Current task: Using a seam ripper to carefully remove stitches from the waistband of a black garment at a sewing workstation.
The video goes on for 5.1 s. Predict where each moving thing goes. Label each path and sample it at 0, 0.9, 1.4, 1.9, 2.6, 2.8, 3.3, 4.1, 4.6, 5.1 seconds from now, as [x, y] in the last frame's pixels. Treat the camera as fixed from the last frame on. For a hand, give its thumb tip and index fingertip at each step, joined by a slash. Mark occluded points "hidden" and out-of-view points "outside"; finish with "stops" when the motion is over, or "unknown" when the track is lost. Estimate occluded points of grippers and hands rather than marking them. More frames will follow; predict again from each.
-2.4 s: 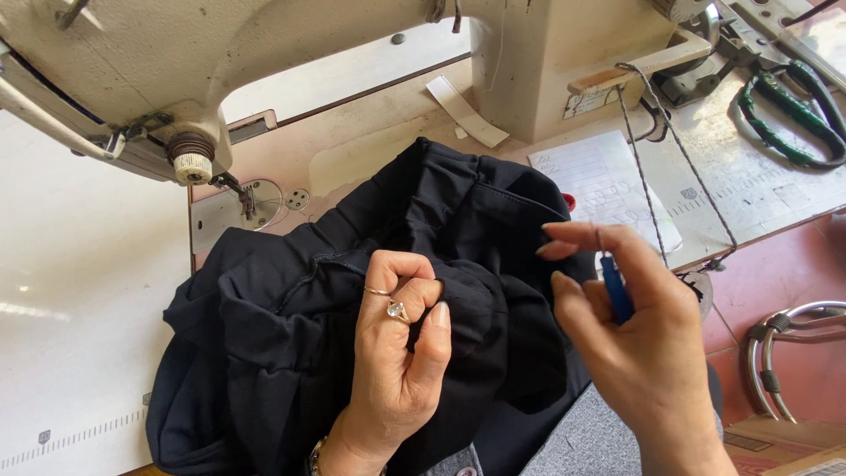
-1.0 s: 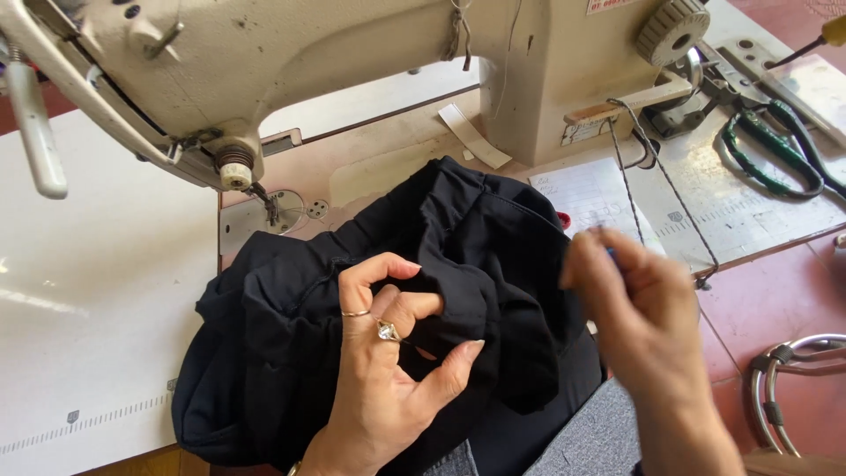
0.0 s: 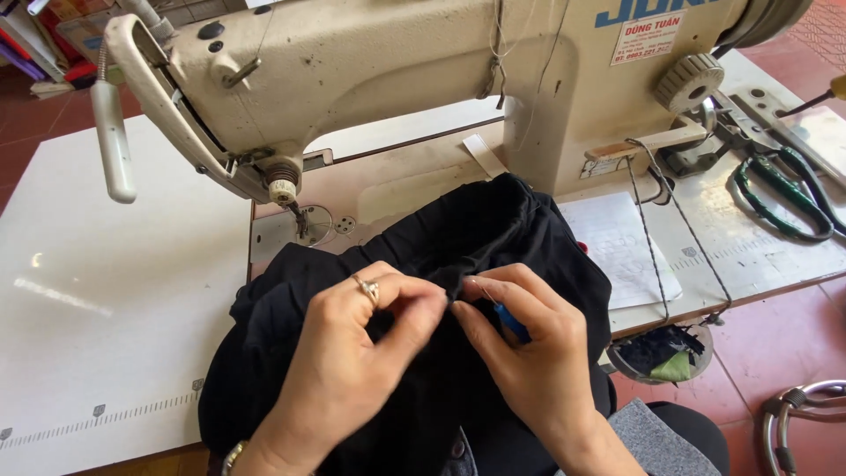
blue-handled seam ripper: [508, 319] [488, 316] [488, 321] [521, 329] [510, 323] [500, 327] [512, 319] [503, 323] [491, 329] [507, 327]
left hand: [437, 300]/[446, 309] [436, 312]/[432, 300] [433, 312]/[428, 316] [417, 298]/[413, 300] [443, 322]/[453, 302] [442, 322]/[451, 315] [438, 309]/[439, 311] [441, 319]/[438, 317] [445, 319]/[436, 321] [447, 322]/[464, 303]
right hand: [457, 306]/[464, 289] [448, 302]/[449, 306] [463, 316]/[464, 316] [486, 320]/[488, 335] [460, 313]/[462, 304] [470, 313]/[469, 320] [480, 322]/[490, 331] [462, 321]/[465, 318] [471, 311]/[467, 315] [479, 323]/[480, 321]

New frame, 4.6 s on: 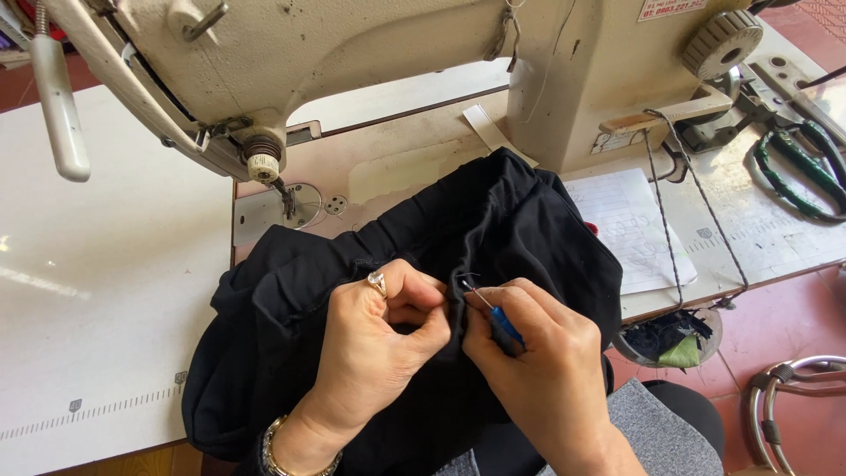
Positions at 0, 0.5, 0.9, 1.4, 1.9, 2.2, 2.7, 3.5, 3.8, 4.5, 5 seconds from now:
black garment: [410, 317] [410, 316] [412, 318] [414, 315] [419, 312] [424, 311] stops
blue-handled seam ripper: [502, 321] [518, 318] [505, 322] [523, 315] [512, 316] [514, 317] [505, 321] [505, 314] [500, 321] stops
left hand: [451, 310]/[441, 313] [452, 312]/[471, 291] [455, 305]/[459, 305] [486, 308]/[463, 309] [473, 291]/[471, 288] [471, 293]/[495, 272] [484, 309]/[491, 273] [483, 311]/[486, 276] [482, 309]/[486, 274] stops
right hand: [480, 301]/[475, 306] [486, 313]/[489, 311] [496, 324]/[492, 314] [486, 307]/[488, 305] [525, 328]/[503, 300] [525, 330]/[505, 307] [515, 335]/[497, 310] [516, 326]/[502, 310] [511, 336]/[498, 307] [507, 332]/[495, 306] [506, 339]/[496, 307]

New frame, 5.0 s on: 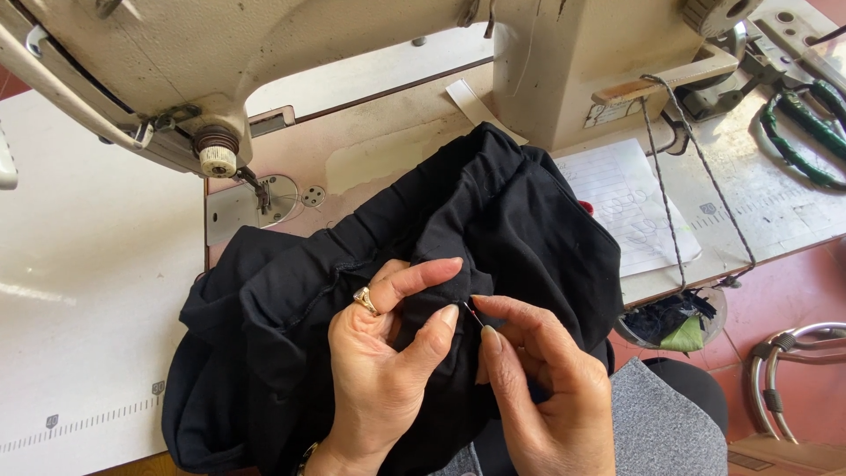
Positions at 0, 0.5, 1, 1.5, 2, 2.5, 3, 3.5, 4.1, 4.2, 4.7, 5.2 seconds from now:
black garment: [399, 311] [400, 312] [399, 312] [396, 310] [395, 313] [393, 312] [389, 316] [388, 315] [396, 321] [394, 325] [382, 331] [443, 307]
blue-handled seam ripper: [480, 321] [481, 312] [480, 320] [486, 313] [495, 316] [567, 312] [542, 286] [536, 315] [560, 303] [560, 303] [553, 308] [641, 174]
left hand: [457, 310]/[458, 269] [459, 311]/[458, 269] [453, 309]/[457, 267] [456, 313]/[460, 270] [463, 313]/[468, 273] [459, 312]/[460, 269] [454, 310]/[462, 268] [455, 304]/[451, 275] [331, 264]/[377, 241] [373, 308]/[348, 361] [417, 273]/[437, 213] [384, 269]/[425, 286]
right hand: [489, 339]/[478, 305] [494, 326]/[480, 304] [488, 334]/[477, 304] [499, 326]/[480, 304] [474, 312]/[480, 306] [529, 299]/[540, 318] [511, 284]/[516, 285] [493, 299]/[502, 319] [518, 283]/[520, 314] [518, 283]/[518, 313] [500, 308]/[486, 292] [602, 170]/[588, 175]

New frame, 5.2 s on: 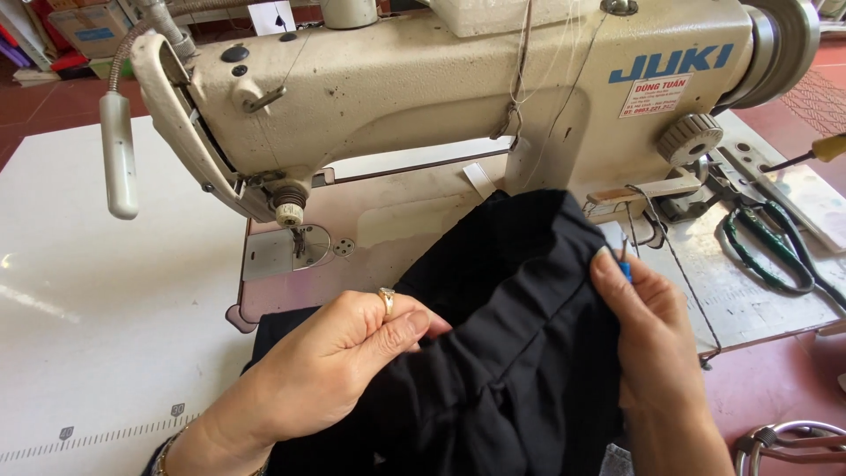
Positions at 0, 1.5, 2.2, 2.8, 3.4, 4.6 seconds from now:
black garment: [463, 357] [462, 369] [460, 375] [461, 377] [473, 362] [467, 366]
blue-handled seam ripper: [624, 267] [605, 254] [544, 233] [535, 236] hidden [625, 339]
left hand: [422, 319]/[448, 337] [424, 373]/[422, 390] [418, 350]/[417, 384] [481, 440]/[448, 332] [450, 254]/[404, 277] [487, 284]/[466, 319]
right hand: [594, 260]/[583, 263] [575, 239]/[569, 251] [505, 220]/[539, 259] [497, 231]/[520, 263] [630, 235]/[576, 275] [634, 315]/[603, 305]

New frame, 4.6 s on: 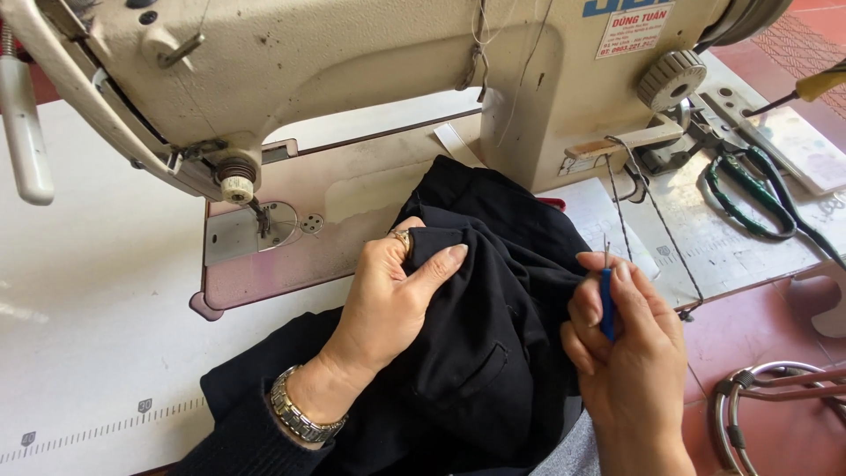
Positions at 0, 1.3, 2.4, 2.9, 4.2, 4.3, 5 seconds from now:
black garment: [443, 333] [450, 313] [452, 302] stops
blue-handled seam ripper: [607, 294] [494, 274] [481, 280] [487, 266] [483, 291] stops
left hand: [460, 246]/[440, 284] [478, 266]/[452, 282] [478, 272]/[457, 295] [482, 278]/[457, 304] [479, 277]/[466, 293] stops
right hand: [616, 267]/[584, 259] [507, 289]/[491, 245] [486, 293]/[491, 239] [497, 281]/[482, 243] [496, 299]/[500, 250] [496, 300]/[499, 251] [494, 301]/[492, 253]

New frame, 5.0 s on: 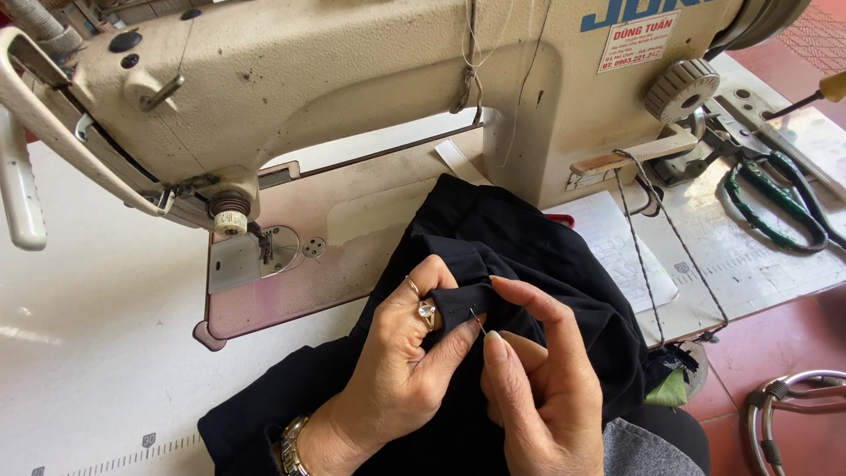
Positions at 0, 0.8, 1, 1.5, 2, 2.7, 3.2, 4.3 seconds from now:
blue-handled seam ripper: [482, 328] [478, 321] [494, 313] [482, 328] [484, 327] [483, 322] hidden [482, 332]
left hand: [479, 313]/[459, 334] [479, 312]/[455, 331] [482, 314]/[458, 335] [478, 315]/[458, 332] [480, 316]/[458, 329] [478, 319]/[455, 333] [479, 317]/[459, 338] [458, 326]/[455, 335]
right hand: [493, 340]/[491, 284] [486, 338]/[483, 291] [504, 331]/[484, 287] [494, 340]/[484, 288] [494, 339]/[484, 288] [490, 338]/[485, 295] [528, 318]/[490, 288] [491, 343]/[484, 295]

